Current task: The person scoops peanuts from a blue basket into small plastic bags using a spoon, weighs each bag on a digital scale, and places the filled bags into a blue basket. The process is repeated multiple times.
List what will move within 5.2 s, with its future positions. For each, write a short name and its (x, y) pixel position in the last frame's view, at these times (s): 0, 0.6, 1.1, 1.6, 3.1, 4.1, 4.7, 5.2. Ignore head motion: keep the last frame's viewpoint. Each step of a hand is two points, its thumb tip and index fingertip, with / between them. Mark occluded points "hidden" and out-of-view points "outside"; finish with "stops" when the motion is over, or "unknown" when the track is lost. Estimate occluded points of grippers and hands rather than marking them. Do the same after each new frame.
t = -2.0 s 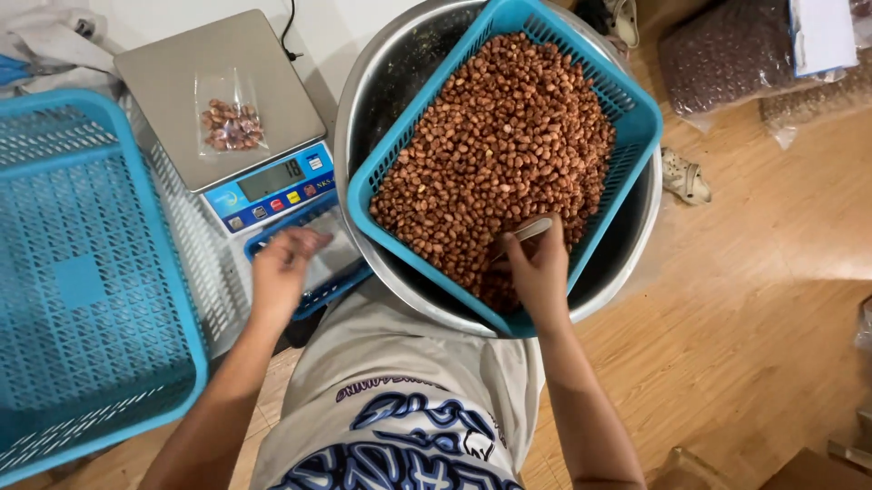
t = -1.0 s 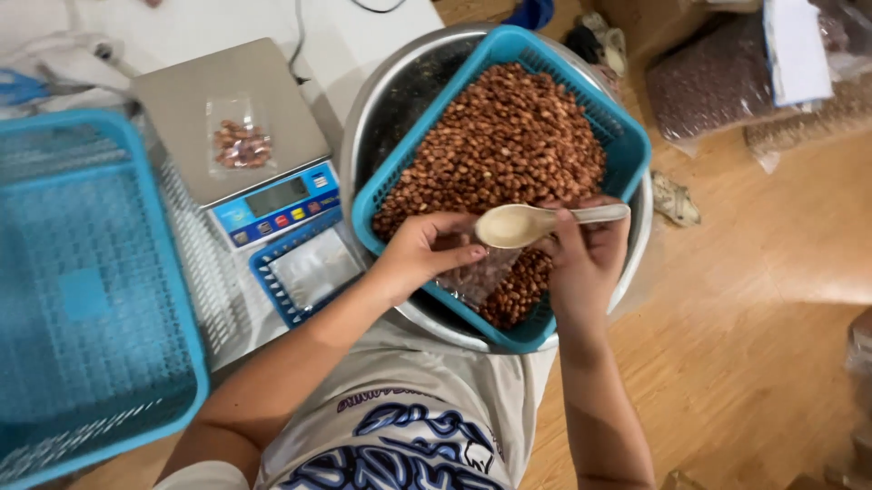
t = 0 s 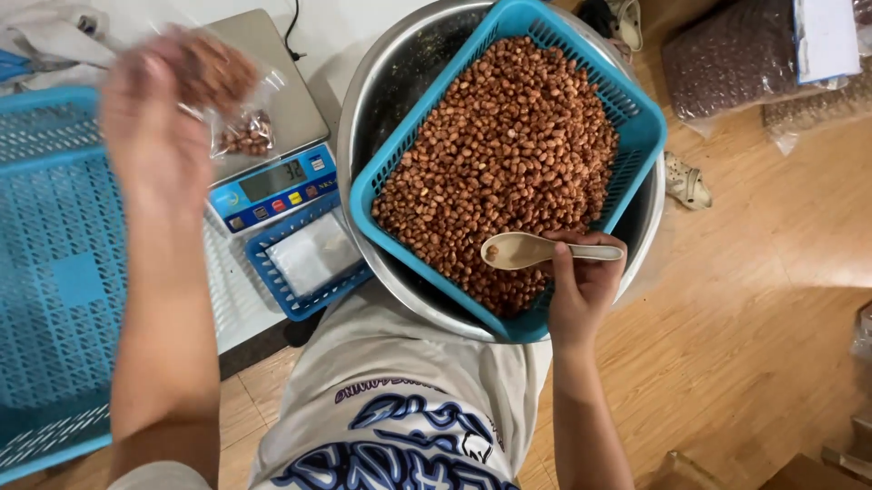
cream plastic spoon: (545, 250) (514, 265) (546, 279) (544, 248) (526, 253) (515, 282) (544, 279) (544, 256)
small clear peanut bag: (211, 71) (361, 289) (119, 175) (111, 188) stops
small clear peanut bag: (243, 129) (243, 129) (243, 129) (243, 129) hidden (430, 304) (149, 240) (137, 244)
left hand: (163, 66)/(166, 53) (372, 275)/(384, 247) (132, 171)/(137, 164) (334, 277)/(344, 239) (245, 101)/(254, 108) (434, 297)/(454, 262) (147, 238)/(155, 246) (335, 284)/(348, 243)
right hand: (562, 245)/(582, 245) (520, 271)/(534, 281) (566, 277)/(584, 277) (539, 243)/(549, 243) (536, 246)/(547, 244) (536, 288)/(539, 297) (565, 280)/(582, 279) (550, 246)/(562, 247)

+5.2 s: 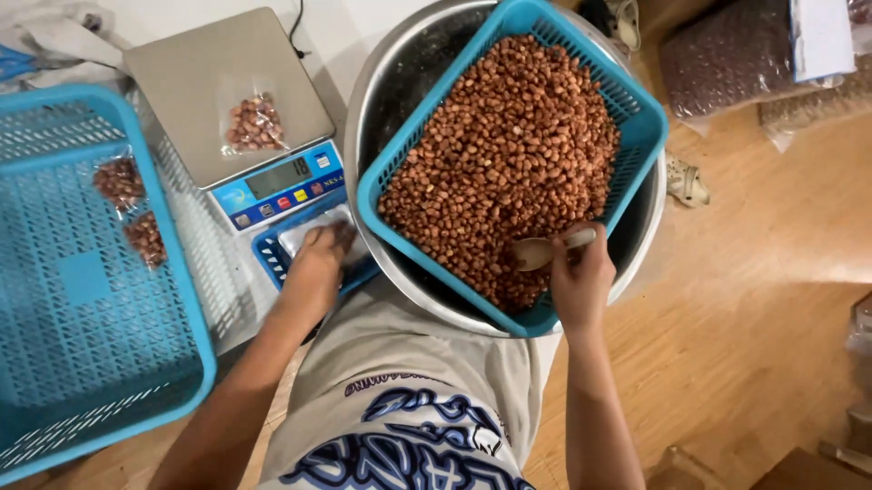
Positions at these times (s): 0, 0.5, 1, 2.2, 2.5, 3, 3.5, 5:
cream plastic spoon: (549, 248) (531, 224) (556, 227) (571, 241) (586, 243) (582, 245) (581, 257) (551, 219)
small clear peanut bag: (253, 121) (253, 121) (253, 121) (401, 233) (466, 284) (348, 181) (256, 121) (256, 121)
small clear peanut bag: hidden (356, 206) (488, 234) (241, 122) (241, 122) (241, 122) (171, 79) (107, 267)
left hand: (340, 278)/(354, 237) (365, 198)/(357, 184) (488, 234)/(488, 203) (400, 208)/(406, 203) (474, 275)/(494, 243) (347, 168)/(351, 167) (168, 71)/(125, 34) (395, 214)/(384, 193)
right hand: (555, 238)/(568, 238) (544, 216)/(558, 212) (559, 233)/(561, 241) (589, 233)/(605, 235) (608, 237)/(626, 240) (601, 238)/(619, 239) (594, 257)/(611, 255) (562, 211)/(577, 206)

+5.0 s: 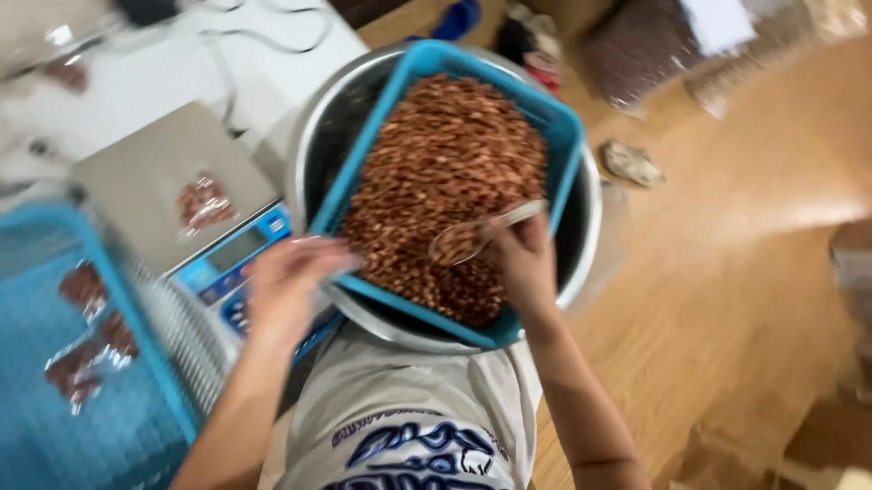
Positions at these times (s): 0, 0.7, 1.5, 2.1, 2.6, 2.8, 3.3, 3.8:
cream plastic spoon: (485, 231) (497, 203) (518, 240) (519, 236) (513, 253) (527, 252) (488, 246) (481, 242)
small clear peanut bag: (204, 201) (204, 201) (49, 206) (387, 318) (19, 263) (32, 295) (23, 305) (23, 305)
small clear peanut bag: (334, 259) (420, 262) (198, 192) stops
left hand: (337, 259)/(322, 242) (423, 245)/(422, 223) (48, 194)/(14, 176) (393, 318)/(397, 271) (26, 261)/(39, 260) (52, 283)/(27, 284) (313, 326)/(317, 288) (248, 223)/(249, 217)
right hand: (494, 222)/(506, 215) (510, 191)/(526, 187) (528, 236)/(544, 232) (517, 234)/(543, 235) (523, 247)/(547, 252) (536, 250)/(550, 252) (480, 240)/(491, 239) (491, 233)/(497, 229)

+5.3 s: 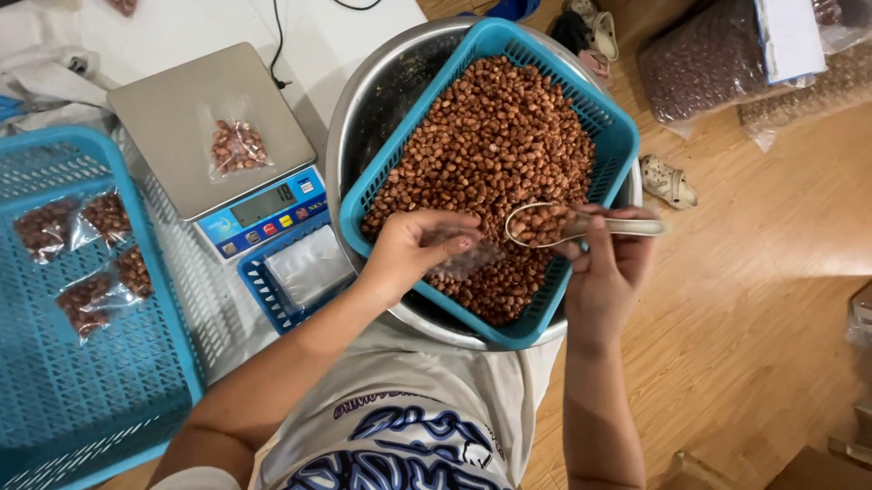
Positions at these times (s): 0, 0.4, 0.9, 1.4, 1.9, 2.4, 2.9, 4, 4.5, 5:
cream plastic spoon: (578, 225) (546, 234) (575, 220) (553, 230) (546, 242) (466, 265) (535, 272) (534, 230) (547, 215) (548, 213)
small clear peanut bag: (237, 143) (237, 143) (237, 143) (209, 121) (172, 92) (393, 306) outside (47, 221) stops
small clear peanut bag: (461, 255) (480, 269) (480, 258) (300, 155) (225, 150) stops
small clear peanut bag: hidden hidden hidden hidden hidden hidden hidden (308, 245) (446, 228) (475, 247)
left hand: (475, 243)/(479, 222) (495, 235)/(502, 207) (497, 245)/(496, 213) (270, 129)/(267, 122) (161, 84)/(111, 55) (390, 295)/(407, 258) (12, 233)/(5, 214) (297, 239)/(304, 240) (432, 234)/(436, 207) (484, 231)/(487, 205)
right hand: (595, 221)/(613, 219) (546, 229)/(560, 236) (600, 216)/(617, 221) (574, 226)/(591, 228) (562, 239)/(578, 240) (497, 260)/(492, 276) (553, 269)/(572, 272) (530, 225)/(540, 216) (561, 205)/(574, 199) (564, 204)/(580, 205)

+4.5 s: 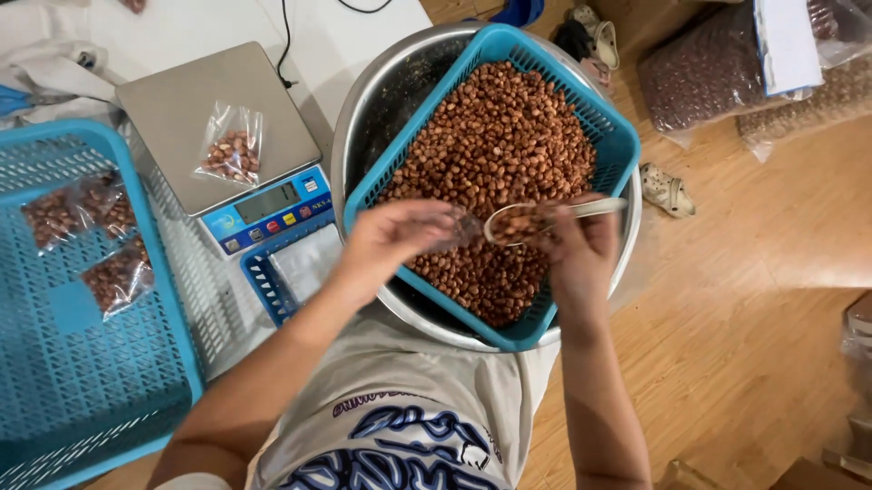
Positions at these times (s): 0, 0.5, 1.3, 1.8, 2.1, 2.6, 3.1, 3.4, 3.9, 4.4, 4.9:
cream plastic spoon: (549, 218) (552, 215) (546, 227) (519, 236) (545, 236) (538, 242) (540, 251) (589, 215) (513, 224) (522, 228) (605, 198)
small clear peanut bag: (230, 148) (230, 148) (248, 148) (265, 147) (417, 311) (49, 253) (78, 258) stops
small clear peanut bag: (450, 229) (478, 249) (246, 141) (251, 144) stops
small clear peanut bag: hidden hidden hidden hidden hidden hidden hidden hidden hidden (285, 212) (482, 226)
left hand: (436, 234)/(441, 207) (487, 232)/(491, 207) (228, 117)/(228, 122) (232, 136)/(248, 132) (414, 291)/(435, 263) (72, 252)/(80, 239) (129, 263)/(81, 229) (209, 232)/(187, 204) (337, 286)/(348, 258) (240, 192)/(287, 165) (482, 230)/(485, 202)
right hand: (564, 207)/(577, 202) (567, 206)/(583, 208) (562, 219)/(576, 218) (537, 224)/(551, 223) (557, 236)/(572, 246) (555, 236)/(571, 235) (559, 246)/(575, 242) (600, 222)/(604, 210) (503, 221)/(509, 216) (536, 217)/(542, 213) (615, 190)/(635, 188)

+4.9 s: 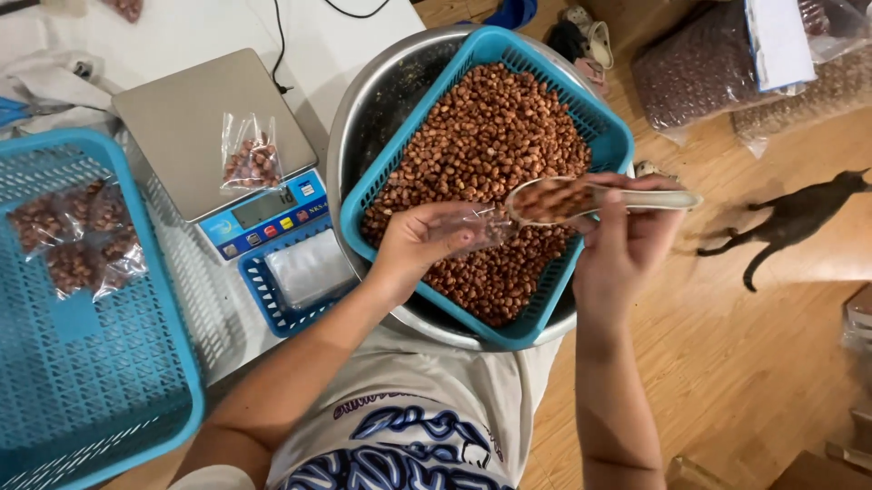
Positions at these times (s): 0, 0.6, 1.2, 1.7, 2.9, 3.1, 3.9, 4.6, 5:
cream plastic spoon: (595, 200) (546, 216) (529, 238) (539, 240) (530, 252) (506, 249) (480, 248) (510, 245) (540, 264)
small clear peanut bag: (251, 155) (251, 155) (183, 93) (378, 251) (235, 156) (235, 156) (235, 156) (235, 156) hidden
small clear peanut bag: (474, 230) (388, 208) (236, 150) (236, 150) (250, 120) (355, 221) (447, 324) (414, 293) (238, 140)
left hand: (475, 234)/(477, 206) (392, 200)/(387, 186) (178, 85)/(161, 66) (378, 238)/(393, 230) (230, 110)/(201, 80) (332, 185)/(354, 184) (459, 298)/(463, 296) (421, 267)/(438, 269) (214, 120)/(217, 111)
right hand: (605, 192)/(625, 189) (558, 207)/(565, 205) (540, 233)/(547, 231) (560, 234)/(568, 231) (545, 248)/(555, 244) (522, 239)/(534, 236) (497, 237)/(504, 235) (525, 242)/(536, 241) (557, 265)/(568, 260)

